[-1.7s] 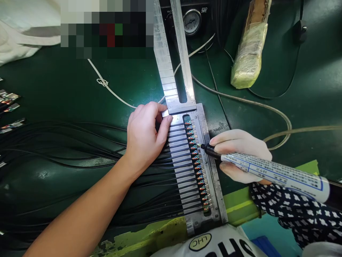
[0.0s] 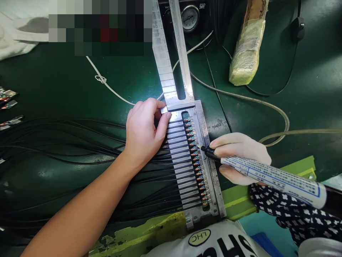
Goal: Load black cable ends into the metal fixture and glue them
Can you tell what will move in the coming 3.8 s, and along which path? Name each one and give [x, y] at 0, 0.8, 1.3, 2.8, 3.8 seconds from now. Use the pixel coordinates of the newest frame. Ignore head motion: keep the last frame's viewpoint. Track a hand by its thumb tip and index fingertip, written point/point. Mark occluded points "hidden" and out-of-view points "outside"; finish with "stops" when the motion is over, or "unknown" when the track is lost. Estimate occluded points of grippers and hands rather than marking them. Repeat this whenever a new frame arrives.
white marker-style glue pen with black tip: [266, 174] [264, 171] [275, 187] [268, 180] [275, 184]
right hand: [216, 171]/[216, 156] [216, 166]/[216, 154] [220, 177]/[220, 163] [218, 175]/[219, 159] [224, 179]/[223, 167]

